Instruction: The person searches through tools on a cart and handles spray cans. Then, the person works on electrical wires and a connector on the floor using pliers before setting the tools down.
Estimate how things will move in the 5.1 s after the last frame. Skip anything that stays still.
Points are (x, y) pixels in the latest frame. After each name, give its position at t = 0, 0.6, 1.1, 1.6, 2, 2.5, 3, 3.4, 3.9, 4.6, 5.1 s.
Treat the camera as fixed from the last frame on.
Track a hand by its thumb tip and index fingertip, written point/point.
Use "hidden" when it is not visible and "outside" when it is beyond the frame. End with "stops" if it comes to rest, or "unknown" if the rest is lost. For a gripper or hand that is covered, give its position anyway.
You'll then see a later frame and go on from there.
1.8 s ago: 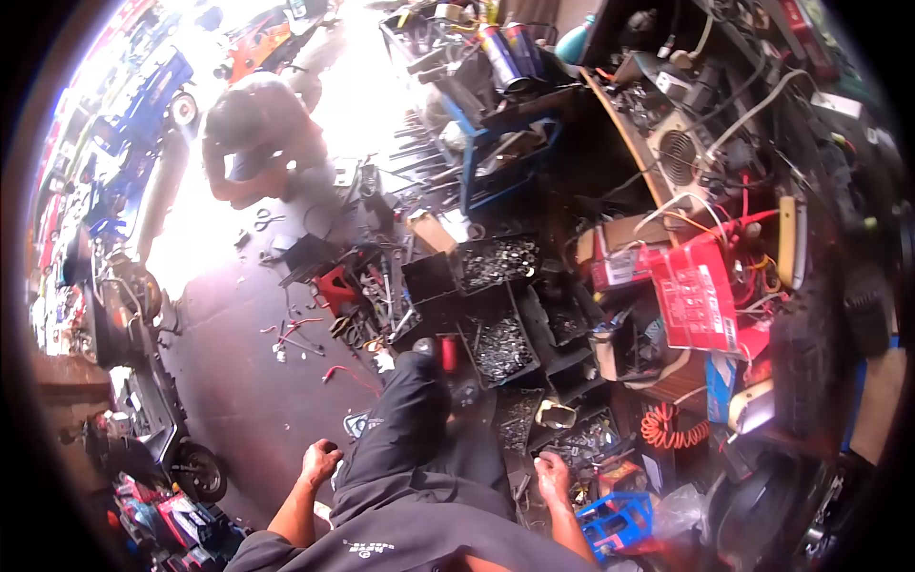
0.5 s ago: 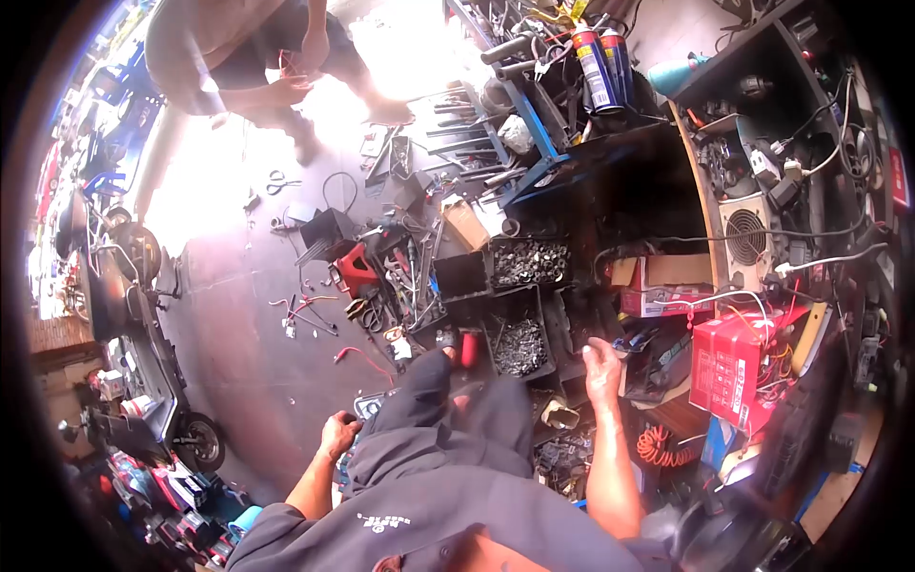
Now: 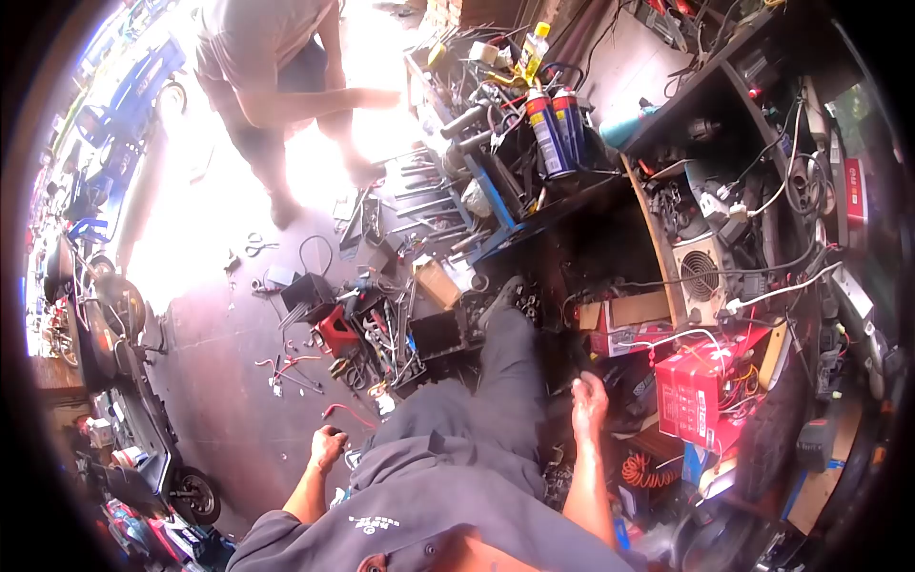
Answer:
blue and red spray can: (548, 136) (548, 136) (544, 125) (562, 134) (594, 130) (561, 137) (557, 146) stops
blue and red spray can: (569, 129) (569, 129) (572, 122) (593, 108) (617, 112) (586, 133) stops
green-handled long-nose pliers: hidden hidden hidden hidden outside outside outside (473, 11) (514, 23) (387, 302) (330, 334)
left hand: (345, 437)/(344, 435) (526, 207)/(505, 204) (569, 142)/(544, 148) (580, 157)/(555, 141) (599, 152)/(578, 123) (574, 160)/(543, 145) (477, 88)/(468, 66) (436, 52)/(431, 35) (466, 82)/(464, 76) (406, 347)/(411, 342) (376, 365)/(380, 355)
right hand: (577, 382)/(582, 375) (576, 147)/(591, 143) (570, 144)/(579, 140) (593, 133)/(589, 127) (613, 142)/(612, 135) (582, 147)/(592, 147) (518, 169)/(517, 142) (499, 187)/(496, 165) (497, 181)/(495, 159) (496, 186)/(503, 167) (500, 184)/(507, 174)

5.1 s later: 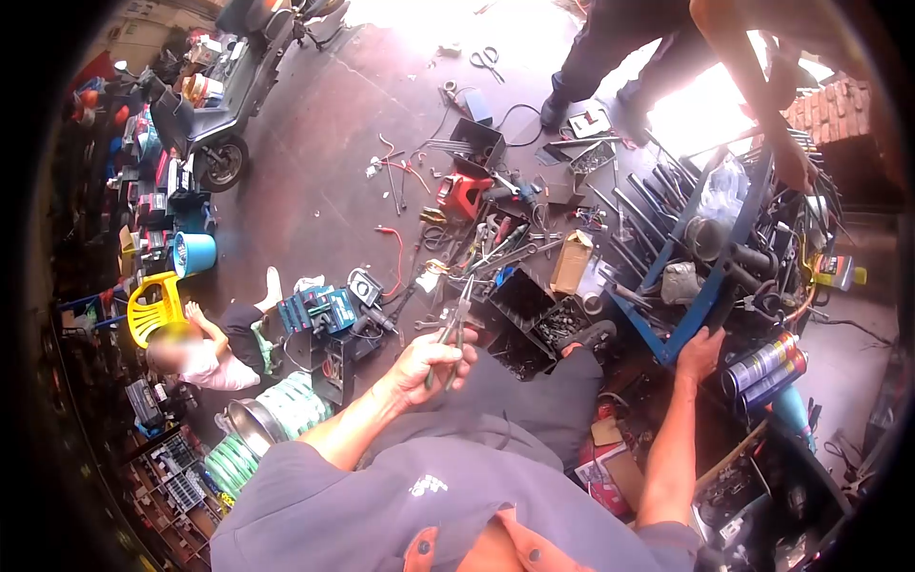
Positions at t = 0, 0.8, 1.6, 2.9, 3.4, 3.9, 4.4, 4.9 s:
green-handled long-nose pliers: (456, 326) (335, 306) (250, 328) (296, 91) (385, 95) (371, 111) (355, 126) (357, 127)
black charger with cable and connector: (473, 107) (473, 107) (473, 107) (473, 107) (473, 107) (451, 120) (447, 111) (444, 118)
left hand: (457, 352)/(471, 338) (332, 350)/(339, 331) (254, 348)/(252, 342) (290, 125)/(303, 115) (386, 119)/(399, 111) (375, 133)/(387, 128) (349, 148)/(362, 147) (354, 150)/(364, 141)
right hand: (708, 328)/(719, 326) (716, 331)/(734, 334) (498, 350)/(511, 345) (379, 170)/(388, 174) (393, 192)/(400, 193) (408, 175)/(409, 178) (412, 138)/(402, 137) (412, 139)/(400, 138)

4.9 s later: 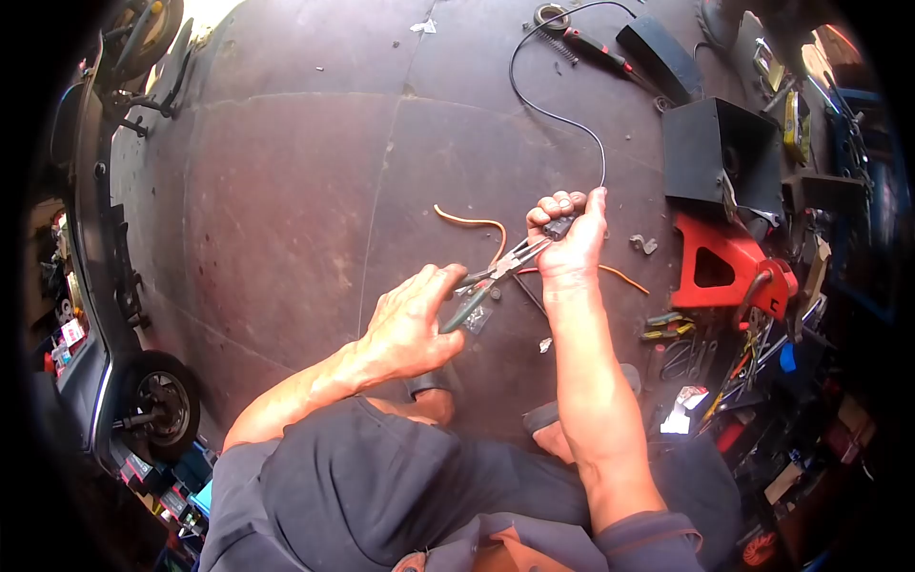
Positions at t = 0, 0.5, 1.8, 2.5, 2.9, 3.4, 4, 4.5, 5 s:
green-handled long-nose pliers: (493, 275) (493, 267) (484, 267) (485, 254) (518, 246) (515, 246) (509, 249) (494, 261) (485, 265)
black charger with cable and connector: (555, 100) (557, 105) (556, 116) (557, 115) (559, 120) (561, 119) (562, 120) stops
left hand: (454, 329)/(463, 274) (454, 325)/(462, 268) (446, 320)/(457, 276) (441, 312)/(454, 254) (475, 302)/(482, 247) (475, 304)/(479, 248) (476, 302)/(478, 250) (465, 304)/(472, 266) (458, 309)/(466, 273)
right hand: (605, 189)/(577, 202) (610, 189)/(575, 200) (593, 181)/(562, 206) (608, 184)/(588, 196) (619, 189)/(596, 198) (621, 188)/(590, 199) (613, 188)/(581, 201) (604, 178)/(570, 201) (586, 180)/(559, 202)

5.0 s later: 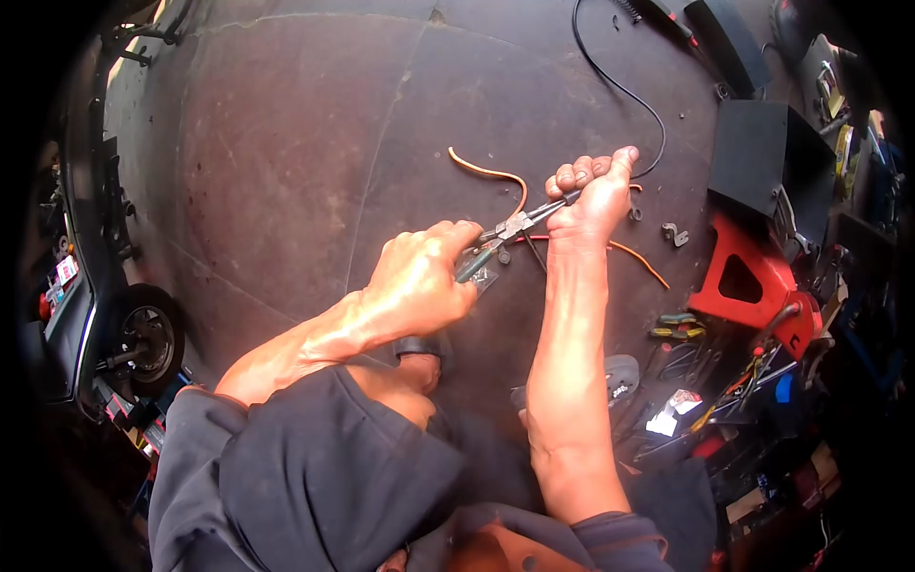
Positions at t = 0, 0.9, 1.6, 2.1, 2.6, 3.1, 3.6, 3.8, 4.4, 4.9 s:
green-handled long-nose pliers: (502, 233) (447, 185) (512, 220) (583, 259) (567, 269) stops
black charger with cable and connector: (618, 83) (683, 17) (706, 28) (706, 28) (706, 28) (706, 28) hidden hidden hidden hidden
left hand: (460, 280)/(476, 236) (432, 246)/(438, 197) (511, 280)/(523, 242) (594, 321)/(631, 247) unknown
right hand: (636, 152)/(601, 171) (662, 68)/(662, 67) (621, 198)/(602, 191) (694, 299)/(695, 297) outside unknown

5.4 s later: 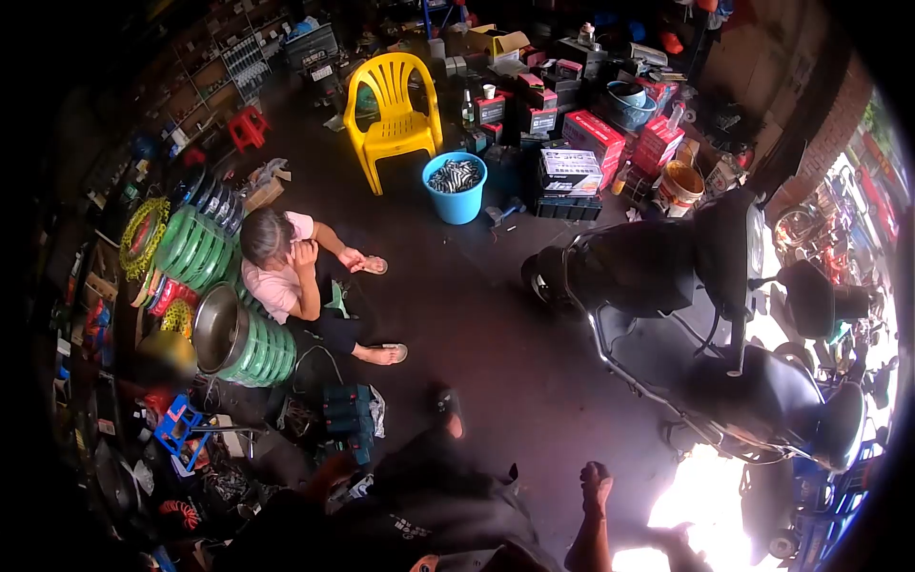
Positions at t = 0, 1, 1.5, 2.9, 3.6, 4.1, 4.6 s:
green-handled long-nose pliers: (456, 527) (456, 527) (456, 527) outside outside hidden hidden
left hand: (355, 468)/(351, 466) (511, 549)/(514, 553) (536, 555)/(541, 557) outside outside unknown
right hand: (591, 466)/(588, 465) (467, 309)/(468, 306) (394, 523)/(394, 519) outside outside unknown

